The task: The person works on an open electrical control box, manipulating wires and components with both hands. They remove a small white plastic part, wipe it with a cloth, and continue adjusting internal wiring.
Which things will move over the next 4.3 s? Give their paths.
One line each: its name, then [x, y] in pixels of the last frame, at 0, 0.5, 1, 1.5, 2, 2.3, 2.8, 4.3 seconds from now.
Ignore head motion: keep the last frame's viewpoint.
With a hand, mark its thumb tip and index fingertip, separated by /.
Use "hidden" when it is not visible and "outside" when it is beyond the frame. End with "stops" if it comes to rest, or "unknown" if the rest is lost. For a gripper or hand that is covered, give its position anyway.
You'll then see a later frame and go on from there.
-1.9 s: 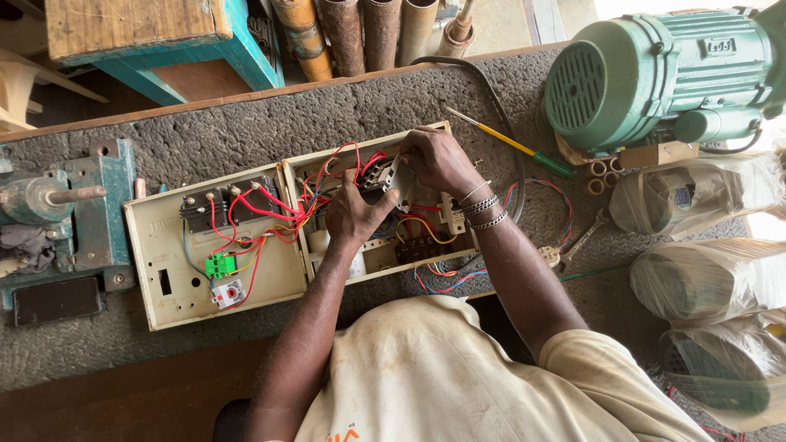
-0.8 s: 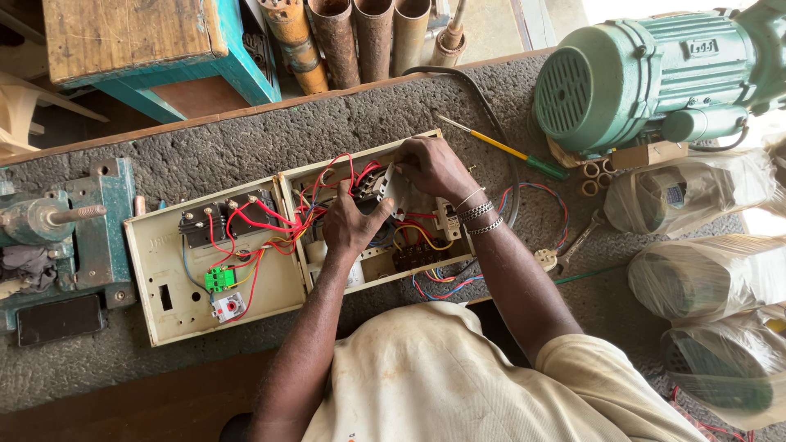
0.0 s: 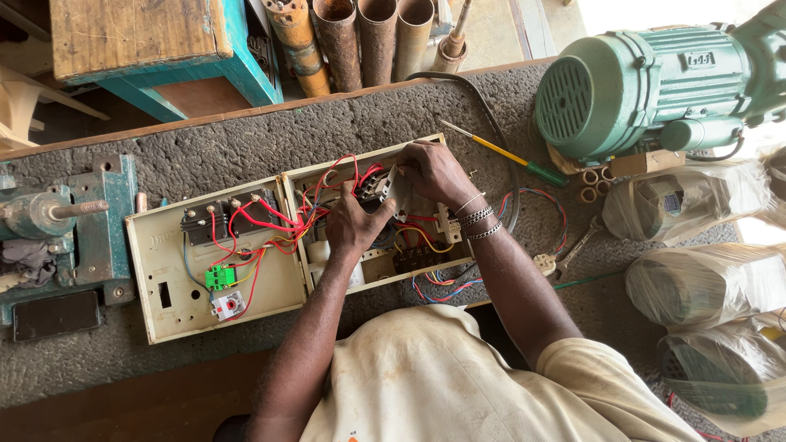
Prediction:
right hand: [402, 171]/[403, 162] [404, 170]/[403, 161] [404, 172]/[403, 163] [403, 173]/[401, 164] [405, 171]/[401, 162] [403, 171]/[402, 163] [405, 174]/[401, 165] [480, 171]/[479, 164]

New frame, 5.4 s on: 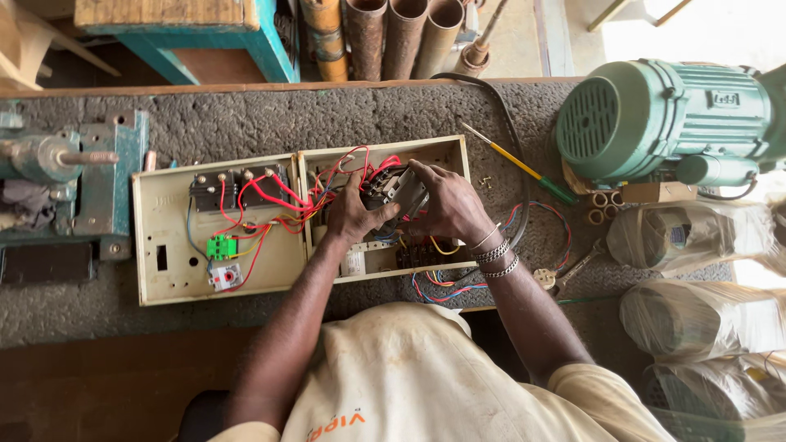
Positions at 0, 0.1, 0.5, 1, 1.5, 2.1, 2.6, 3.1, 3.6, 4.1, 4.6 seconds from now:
black contactor body: [383, 185] [382, 187] [381, 200] [382, 202] [386, 199] stops
grey metal base plate: [409, 194] [409, 195] [404, 200] [405, 201] [414, 200] [503, 163] [494, 153] stops
left hand: [395, 210]/[375, 171] [396, 216]/[377, 169] [381, 180]/[388, 167] [398, 193]/[388, 173] [398, 192]/[386, 181] [396, 190]/[393, 177] [403, 188]/[396, 174] [400, 190]/[392, 177] stops
right hand: [405, 231]/[413, 160] [404, 231]/[411, 160] [397, 234]/[410, 164] [400, 238]/[411, 169] [411, 234]/[418, 163] [487, 182]/[527, 134] [484, 167]/[512, 127] [393, 217]/[410, 172] [395, 217]/[408, 171] [397, 217]/[409, 175] [402, 214]/[415, 179]

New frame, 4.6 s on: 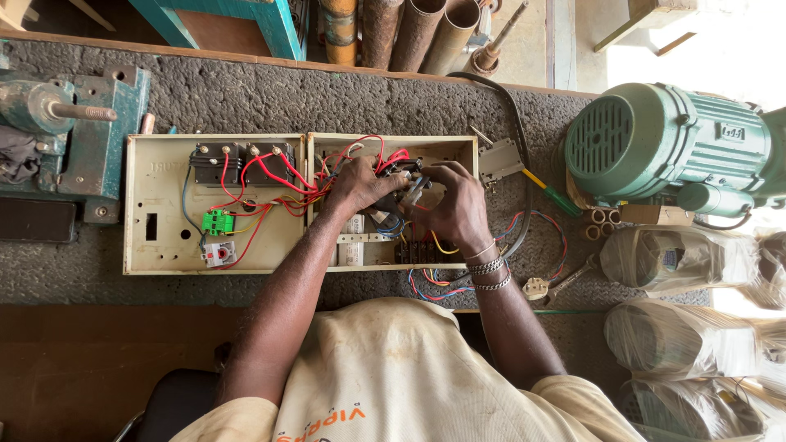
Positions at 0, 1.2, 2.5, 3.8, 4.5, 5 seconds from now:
cream plastic core holder: [415, 192] [415, 189] [435, 184] [512, 190] [515, 195] [507, 201]
right hand: [406, 204]/[423, 170] [405, 209]/[430, 172] [432, 207]/[447, 173] [505, 213]/[533, 195] [502, 189]/[505, 172] [409, 195]/[414, 180]

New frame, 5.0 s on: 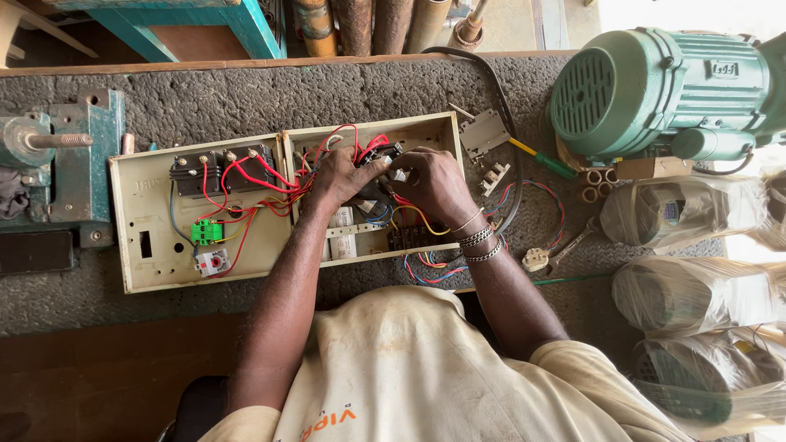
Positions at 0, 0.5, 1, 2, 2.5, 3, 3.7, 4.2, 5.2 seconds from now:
left hand: [388, 166]/[368, 170] [386, 162]/[374, 153] [376, 154]/[367, 148] [374, 154]/[367, 159] [374, 154]/[364, 149] [374, 153]/[366, 148] [375, 153]/[364, 151] [374, 152]/[367, 151] [374, 153]/[366, 164]
right hand: [390, 186]/[394, 170] [390, 188]/[390, 178] [391, 187]/[390, 177] [395, 184]/[397, 174] [397, 184]/[398, 176] [396, 184]/[397, 175] [398, 184]/[400, 174] [402, 184]/[401, 173] [406, 189]/[407, 182]

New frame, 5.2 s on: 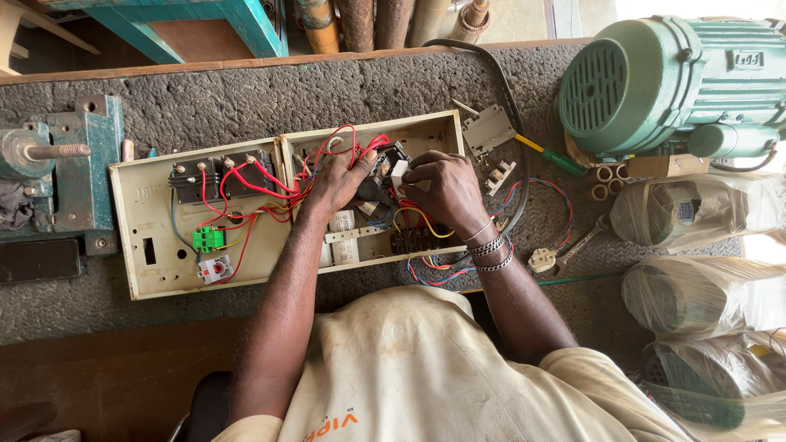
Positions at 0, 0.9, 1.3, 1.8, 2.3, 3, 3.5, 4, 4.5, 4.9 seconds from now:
white plastic coil: [399, 173] [403, 180] [403, 183] [406, 185] [398, 183] [408, 205] [416, 211] stops
right hand: [407, 191]/[408, 183] [407, 198]/[412, 191] [408, 204]/[413, 194] [410, 204]/[417, 196] [421, 187]/[416, 179] [436, 208]/[424, 192] [442, 225]/[428, 201] [422, 184]/[426, 173] [500, 174]/[514, 156] [406, 185]/[407, 173]

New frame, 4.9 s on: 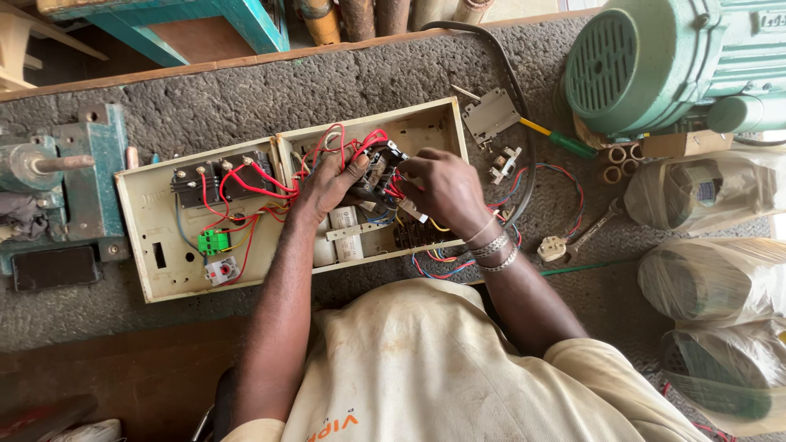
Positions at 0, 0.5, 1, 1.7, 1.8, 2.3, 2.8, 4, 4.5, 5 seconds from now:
black contactor body: [379, 169] [376, 170] [380, 173] [375, 172] [373, 172] [380, 170] [379, 168] [363, 179] [366, 180] [374, 174]
right hand: [400, 184]/[401, 172] [390, 182]/[393, 175] [484, 147]/[482, 139] [383, 178]/[378, 159] [373, 177]/[372, 163] [487, 138]/[484, 134] [425, 169]/[419, 156] [386, 180]/[380, 174] [388, 180]/[373, 172] [389, 161]/[385, 144]

